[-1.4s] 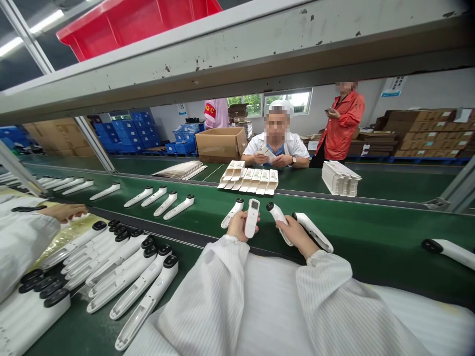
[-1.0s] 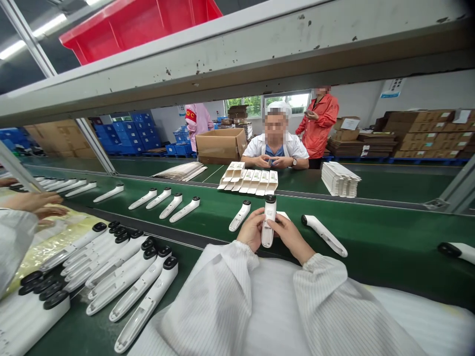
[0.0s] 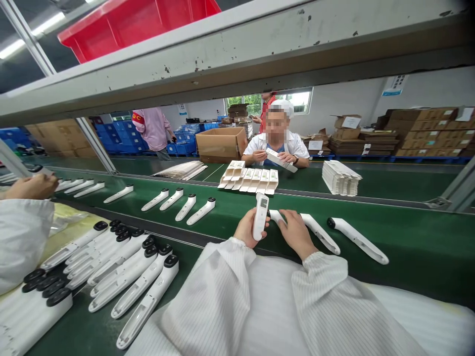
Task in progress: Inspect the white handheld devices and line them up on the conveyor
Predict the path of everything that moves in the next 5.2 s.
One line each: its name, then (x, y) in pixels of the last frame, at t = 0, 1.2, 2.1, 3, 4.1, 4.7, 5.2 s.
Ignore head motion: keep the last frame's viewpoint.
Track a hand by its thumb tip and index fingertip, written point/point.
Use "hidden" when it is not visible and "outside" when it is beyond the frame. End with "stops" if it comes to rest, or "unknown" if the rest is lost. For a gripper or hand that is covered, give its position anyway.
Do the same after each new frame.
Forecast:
white handheld device: (278, 220) (415, 253) stops
white handheld device: (260, 216) (272, 225) (352, 244) stops
white handheld device: (201, 211) (236, 211) (267, 221) (273, 222) (407, 254) stops
white handheld device: (186, 207) (186, 207) (186, 207) (251, 216) (267, 223) (275, 220) (366, 255)
white handheld device: (171, 200) (171, 200) (171, 200) (171, 200) (237, 214) (251, 220) (262, 224)
white handheld device: (155, 200) (155, 200) (155, 200) (155, 200) (155, 200) (155, 200) (234, 211)
left hand: (258, 208)/(266, 212) (235, 212)/(237, 208) (260, 215)/(261, 211) (251, 209)/(260, 211) (243, 223)/(237, 216) (254, 208)/(262, 212) (242, 220)/(240, 209)
right hand: (278, 219)/(275, 215) (269, 217)/(268, 222) (267, 219)/(264, 217) (278, 224)/(276, 216) (270, 218)/(267, 221) (275, 222)/(273, 213) (269, 219)/(265, 220)

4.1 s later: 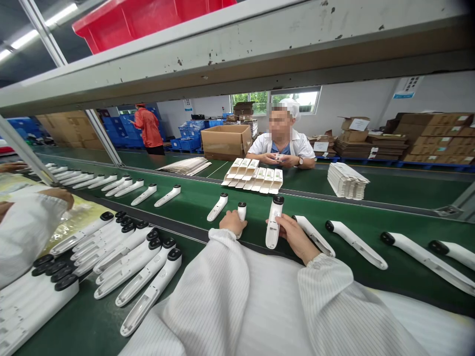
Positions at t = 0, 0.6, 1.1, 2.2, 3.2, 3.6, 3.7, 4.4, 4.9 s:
white handheld device: (274, 222) (281, 219) (377, 259) stops
white handheld device: (242, 212) (258, 218) (271, 221) (324, 243) stops
white handheld device: (217, 207) (217, 207) (240, 208) (269, 217) (271, 223) (421, 264) stops
white handheld device: (168, 196) (168, 196) (168, 196) (168, 196) (168, 196) (168, 196) (168, 196) (241, 209) (254, 213)
left hand: (247, 220)/(240, 213) (258, 206)/(267, 211) (245, 218)/(244, 207) (263, 212)/(263, 212) (255, 214)/(258, 215) (254, 216)/(256, 216) (253, 216)/(255, 216) (239, 221)/(238, 209) (256, 208)/(262, 209)
right hand: (275, 217)/(271, 219) (279, 221)/(277, 212) (274, 217)/(270, 219) (269, 219)/(269, 214) (276, 220)/(277, 210) (257, 233)/(255, 235) (260, 236)/(257, 237) (270, 235)/(268, 235) (272, 218)/(269, 215)

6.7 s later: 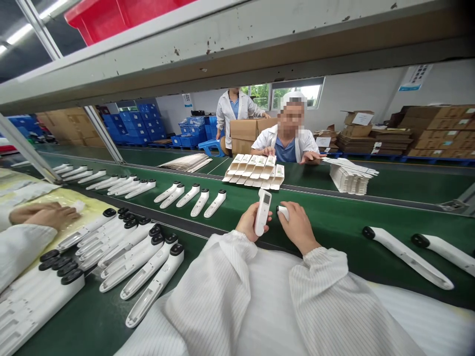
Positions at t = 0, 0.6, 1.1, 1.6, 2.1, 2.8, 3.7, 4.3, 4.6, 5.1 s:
white handheld device: (284, 213) (443, 258) stops
white handheld device: (262, 212) (271, 216) (282, 218) (284, 212) (372, 244) stops
white handheld device: (215, 203) (230, 200) (253, 205) (264, 209) (272, 215) (338, 236) stops
white handheld device: (200, 203) (200, 203) (200, 203) (200, 203) (239, 204) (267, 212) (280, 218) (302, 224) (316, 228) (316, 228)
white handheld device: (188, 195) (188, 195) (188, 195) (188, 195) (188, 195) (188, 195) (255, 206) (276, 214) (276, 216) (282, 214)
white handheld device: (172, 196) (172, 196) (172, 196) (172, 196) (172, 196) (172, 196) (172, 196) (172, 196) (256, 208) (265, 211)
left hand: (261, 203)/(268, 206) (235, 210)/(231, 200) (249, 206)/(256, 200) (262, 202)/(268, 205) (243, 216)/(240, 204) (266, 206)/(267, 206) (251, 202)/(260, 202) (262, 209)/(260, 204) (253, 219)/(253, 207) (262, 204)/(267, 206)
right hand: (279, 214)/(278, 206) (272, 209)/(268, 213) (277, 214)/(278, 214) (276, 211)/(276, 204) (274, 207)/(270, 211) (272, 213)/(272, 206) (275, 214)/(275, 216) (274, 209)/(271, 209) (276, 206)/(272, 211) (277, 213)/(279, 204)

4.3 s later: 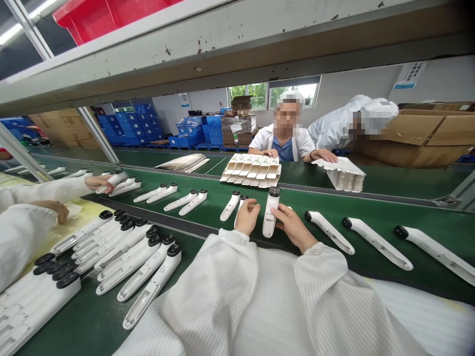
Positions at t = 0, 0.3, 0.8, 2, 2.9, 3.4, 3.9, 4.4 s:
white handheld device: (358, 233) (442, 251) stops
white handheld device: (271, 213) (272, 215) (278, 213) (451, 250) stops
white handheld device: (240, 210) (252, 208) (259, 210) (277, 213) (447, 248) stops
white handheld device: (230, 206) (230, 206) (230, 206) (257, 211) (273, 217) (315, 227) (404, 247) (404, 247)
white handheld device: (193, 203) (193, 203) (193, 203) (193, 203) (249, 210) (266, 212) (271, 215) (275, 214)
white handheld device: (180, 201) (180, 201) (180, 201) (180, 201) (180, 201) (180, 201) (253, 209) (254, 213)
left hand: (260, 208)/(257, 203) (251, 219)/(250, 206) (259, 203)/(265, 205) (256, 201)/(266, 206) (248, 207)/(254, 203) (264, 207)/(264, 203) (252, 215)/(252, 204) (252, 201)/(263, 205)
right hand: (271, 208)/(268, 208) (273, 205)/(269, 210) (275, 212)/(276, 203) (279, 215)/(279, 211) (270, 212)/(270, 216) (266, 212)/(265, 207) (272, 206)/(269, 212) (279, 218)/(277, 209)

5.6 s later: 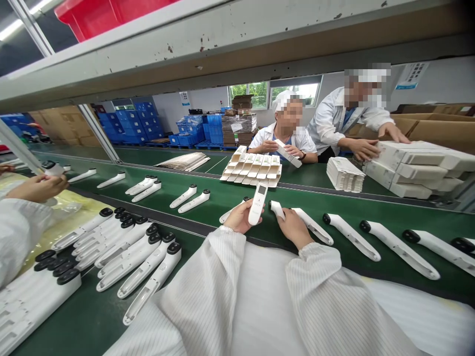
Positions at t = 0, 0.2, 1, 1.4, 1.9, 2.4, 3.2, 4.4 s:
white handheld device: (278, 211) (284, 213) (313, 225) stops
white handheld device: (258, 204) (266, 204) (278, 212) (278, 210) (301, 221) stops
white handheld device: (232, 212) (232, 212) (253, 208) (259, 211) (268, 211) (275, 216) (441, 249) (441, 249)
white handheld device: (194, 202) (194, 202) (194, 202) (194, 202) (223, 211) (251, 211) (267, 213) (411, 249)
white handheld device: (183, 196) (183, 196) (183, 196) (183, 196) (183, 196) (183, 196) (240, 202) (265, 214)
left hand: (255, 202)/(261, 200) (267, 209)/(266, 197) (251, 205)/(256, 202) (257, 201)/(267, 206) (249, 206)/(247, 199) (248, 203)/(256, 204) (239, 212)/(239, 201) (250, 204)/(252, 202)
right hand: (279, 214)/(279, 211) (273, 207)/(271, 202) (282, 199)/(269, 206) (280, 213)/(279, 208) (270, 207)/(268, 210) (273, 214)/(272, 215) (271, 205)/(267, 211) (270, 206)/(267, 211)

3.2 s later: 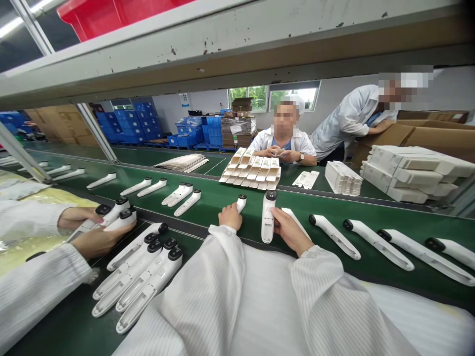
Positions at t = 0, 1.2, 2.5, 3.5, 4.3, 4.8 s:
white handheld device: (268, 216) (411, 254) stops
white handheld device: (240, 205) (266, 217) hidden (349, 240) stops
white handheld device: (188, 203) (188, 203) (265, 212) (277, 217) (305, 227) (305, 227)
white handheld device: (181, 195) (181, 195) (181, 195) (247, 200) (268, 213) (276, 220)
white handheld device: (174, 194) (174, 194) (174, 194) (174, 194) (248, 202) (249, 209)
left hand: (238, 214)/(238, 203) (250, 206)/(251, 204) (263, 208)/(262, 204) (249, 210)/(251, 202) (254, 211)/(253, 203) (247, 206)/(253, 204)

